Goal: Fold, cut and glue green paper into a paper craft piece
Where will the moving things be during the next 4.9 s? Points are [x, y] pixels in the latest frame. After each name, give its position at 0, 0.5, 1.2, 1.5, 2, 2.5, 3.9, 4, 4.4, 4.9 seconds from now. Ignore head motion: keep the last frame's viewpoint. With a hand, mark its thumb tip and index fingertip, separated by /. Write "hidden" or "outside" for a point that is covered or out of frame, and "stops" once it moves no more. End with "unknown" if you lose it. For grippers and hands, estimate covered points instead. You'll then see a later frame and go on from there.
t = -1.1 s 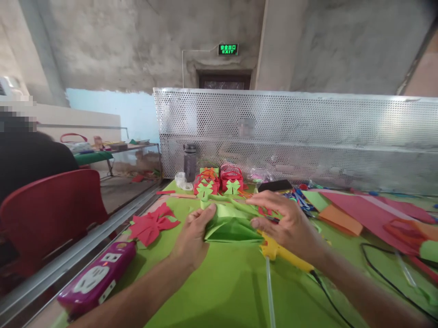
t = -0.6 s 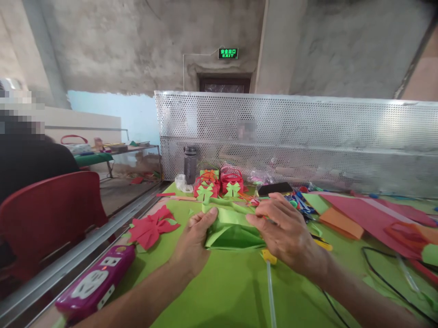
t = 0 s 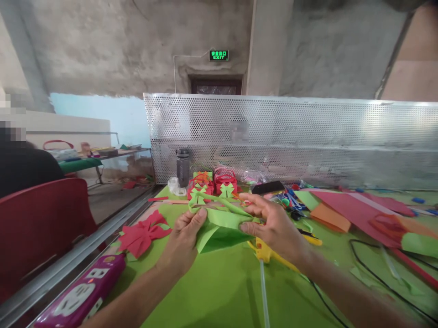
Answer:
folded green paper craft piece: [222, 227] [224, 230] [225, 234] [227, 233] [231, 234] [230, 239] [228, 245] [228, 244] [228, 246] [229, 248]
left hand: [210, 210]/[215, 214] [220, 218]/[219, 220] [224, 222]/[226, 225] [225, 224]/[226, 232] [226, 238]/[226, 219] [226, 234]/[231, 234] [217, 231]/[220, 246] [220, 233]/[224, 248] [222, 237]/[227, 251] [221, 240]/[222, 253]
right hand: [238, 225]/[237, 194] [239, 225]/[231, 213] [234, 227]/[231, 229] [238, 222]/[238, 232] [239, 223]/[238, 233] [235, 227]/[237, 232] [234, 232]/[240, 239] [233, 232]/[238, 242] stops

